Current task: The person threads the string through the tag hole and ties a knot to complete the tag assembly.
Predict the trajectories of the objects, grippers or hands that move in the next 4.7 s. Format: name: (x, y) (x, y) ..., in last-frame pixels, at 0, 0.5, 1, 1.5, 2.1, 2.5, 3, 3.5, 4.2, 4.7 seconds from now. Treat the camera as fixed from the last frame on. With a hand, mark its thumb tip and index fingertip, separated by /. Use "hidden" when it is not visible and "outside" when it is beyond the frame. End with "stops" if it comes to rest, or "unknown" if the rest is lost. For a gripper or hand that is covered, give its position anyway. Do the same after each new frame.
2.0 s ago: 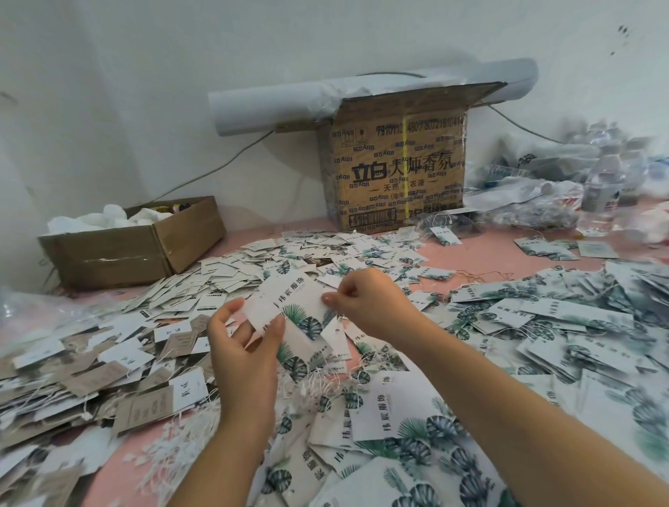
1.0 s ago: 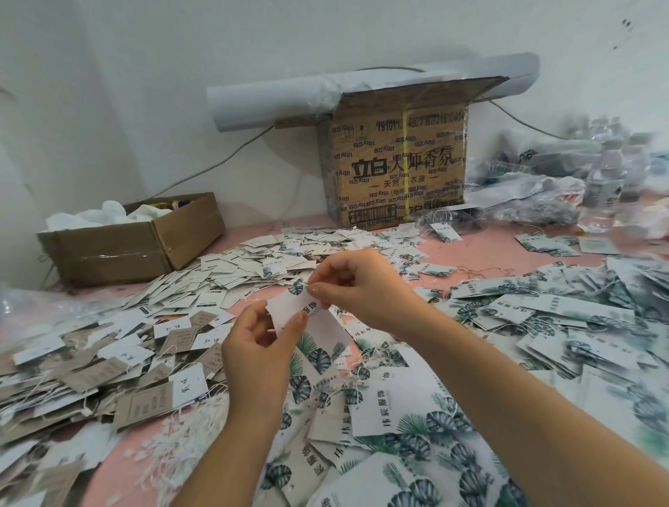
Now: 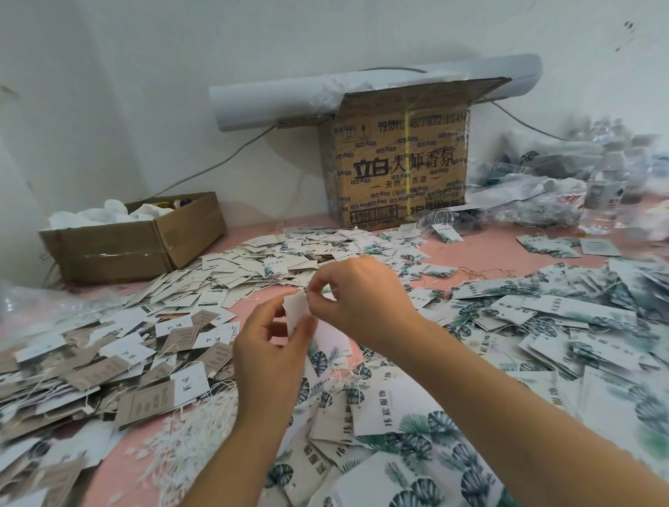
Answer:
white leaf-print hang tag set: (320, 337) (323, 335) (321, 334) (267, 333) (299, 358) (312, 359) (314, 358) (315, 356) (305, 363) (309, 360)
thin white tag string: hidden hidden (289, 291) (300, 286) (313, 295) (308, 296) (307, 297) (303, 297) (304, 295) (309, 299)
left hand: (312, 310)/(305, 295) (305, 294)/(310, 285) (294, 299)/(300, 296) (238, 294)/(235, 288) (303, 298)/(291, 284) (313, 302)/(305, 293) (313, 299)/(305, 295) (308, 302)/(302, 296) (311, 304)/(300, 292) (306, 295)/(311, 292)
right hand: (303, 287)/(300, 292) (302, 282)/(300, 289) (290, 293)/(291, 298) (349, 266)/(348, 282) (315, 283)/(316, 284) (304, 295)/(308, 300) (306, 299)/(309, 304) (301, 301)/(306, 303) (298, 288)/(301, 299) (300, 283)/(304, 295)

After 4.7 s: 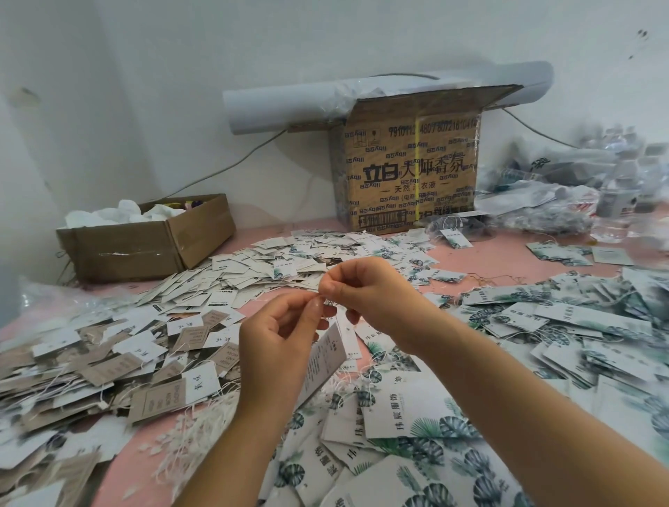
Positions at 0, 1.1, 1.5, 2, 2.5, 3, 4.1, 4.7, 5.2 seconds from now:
white leaf-print hang tag set: (322, 362) (324, 370) (321, 369) (316, 339) (336, 334) (322, 312) (332, 327) stops
thin white tag string: (323, 301) hidden hidden (321, 307) (339, 267) hidden hidden hidden hidden
thin white tag string: hidden hidden hidden hidden hidden hidden (314, 370) (319, 311) (360, 249)
left hand: (319, 297)/(325, 294) (329, 311)/(340, 303) (329, 314)/(339, 308) (368, 333)/(322, 293) (307, 305)/(287, 271) (288, 291)/(261, 263) (313, 360)/(309, 375) (320, 307)/(332, 322) (350, 365)/(351, 382)
right hand: (314, 285)/(319, 297) (315, 298)/(322, 304) (316, 302)/(322, 305) (320, 275)/(324, 284) (343, 253)/(338, 249) (320, 264)/(319, 288) (354, 391)/(368, 377) (310, 295)/(315, 345) (367, 254)/(354, 253)

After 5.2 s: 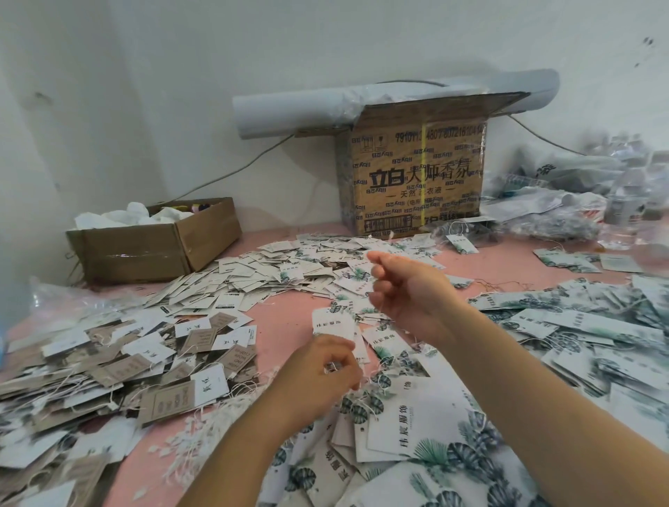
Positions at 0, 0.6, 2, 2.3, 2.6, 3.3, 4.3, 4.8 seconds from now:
wide white leaf-print tag: hidden hidden (312, 337) (315, 337) (315, 339) (312, 337) (331, 331) (310, 335)
narrow white leaf-print tag: hidden hidden hidden hidden (378, 334) (373, 316) (343, 326) (320, 331)
thin white tag string: (370, 254) hidden hidden hidden hidden hidden hidden (335, 308)
left hand: (360, 369)/(361, 386) (325, 351)/(325, 336) (298, 347)/(303, 347) (300, 348)/(304, 349) (299, 348)/(304, 348) (298, 345)/(306, 352) (326, 354)/(324, 351) (297, 313)/(307, 312)
right hand: (377, 258)/(365, 258) (334, 356)/(328, 331) (370, 342)/(399, 346) (372, 344)/(396, 340) (374, 343)/(395, 334) (370, 331)/(392, 316) (341, 321)/(356, 338) (352, 312)/(345, 316)

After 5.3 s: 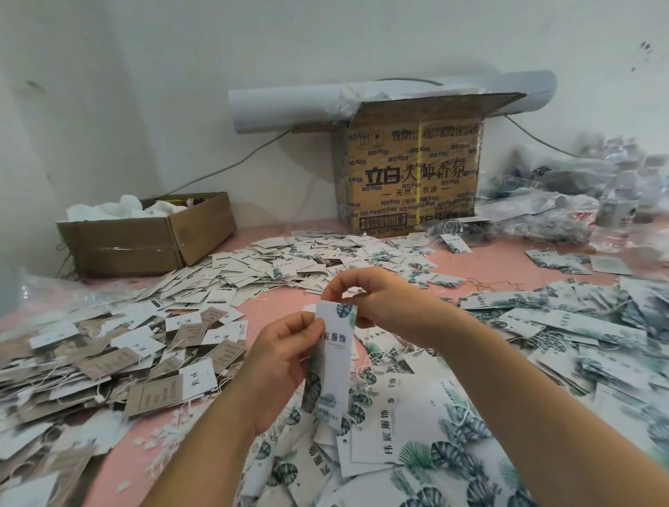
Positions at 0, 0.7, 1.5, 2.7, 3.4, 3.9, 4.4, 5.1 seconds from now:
wide white leaf-print tag: (318, 361) (307, 336) (319, 337) (326, 337) (327, 333) (314, 336) (283, 340) (304, 354)
narrow white leaf-print tag: (334, 361) (318, 334) (330, 337) (335, 335) (334, 331) (318, 336) (285, 340) hidden
thin white tag string: (328, 290) (333, 270) (324, 283) hidden hidden (304, 295) (313, 286) (315, 293)
left hand: (325, 327)/(340, 327) (298, 299)/(300, 294) (317, 295)/(327, 277) (322, 294)/(333, 296) (309, 296)/(323, 283) (299, 293)/(303, 296) (260, 284)/(257, 283) (291, 285)/(292, 273)
right hand: (340, 307)/(327, 309) (335, 269)/(332, 270) (325, 285)/(322, 291) (323, 281)/(323, 283) (317, 282)/(313, 288) (304, 296)/(301, 302) (349, 272)/(356, 284) (336, 276)/(335, 274)

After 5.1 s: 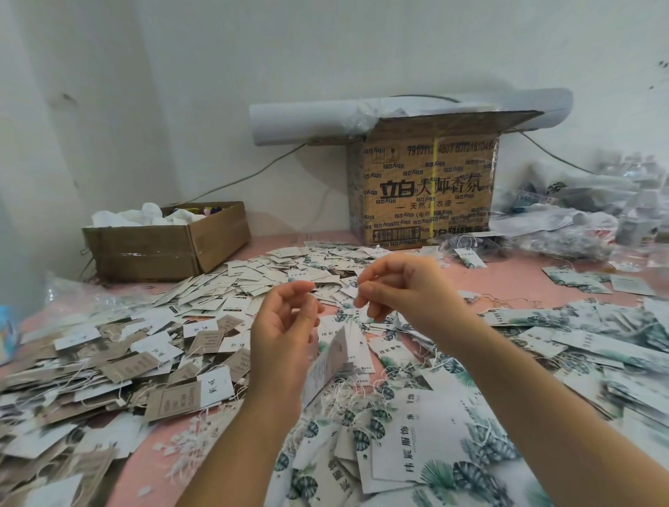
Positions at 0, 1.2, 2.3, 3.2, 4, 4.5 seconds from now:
wide white leaf-print tag: (325, 366) (341, 372) (344, 374) (332, 380) (345, 333) (356, 359)
narrow white leaf-print tag: hidden hidden hidden hidden (351, 330) (362, 356)
left hand: (313, 297)/(315, 285) (342, 303)/(339, 295) (350, 310)/(341, 298) (350, 308)/(342, 309) (338, 320)/(339, 306) (320, 319)/(316, 321)
right hand: (358, 290)/(357, 287) (340, 306)/(337, 306) (341, 312)/(344, 316) (339, 306)/(343, 313) (363, 305)/(356, 315) (352, 345)/(365, 354)

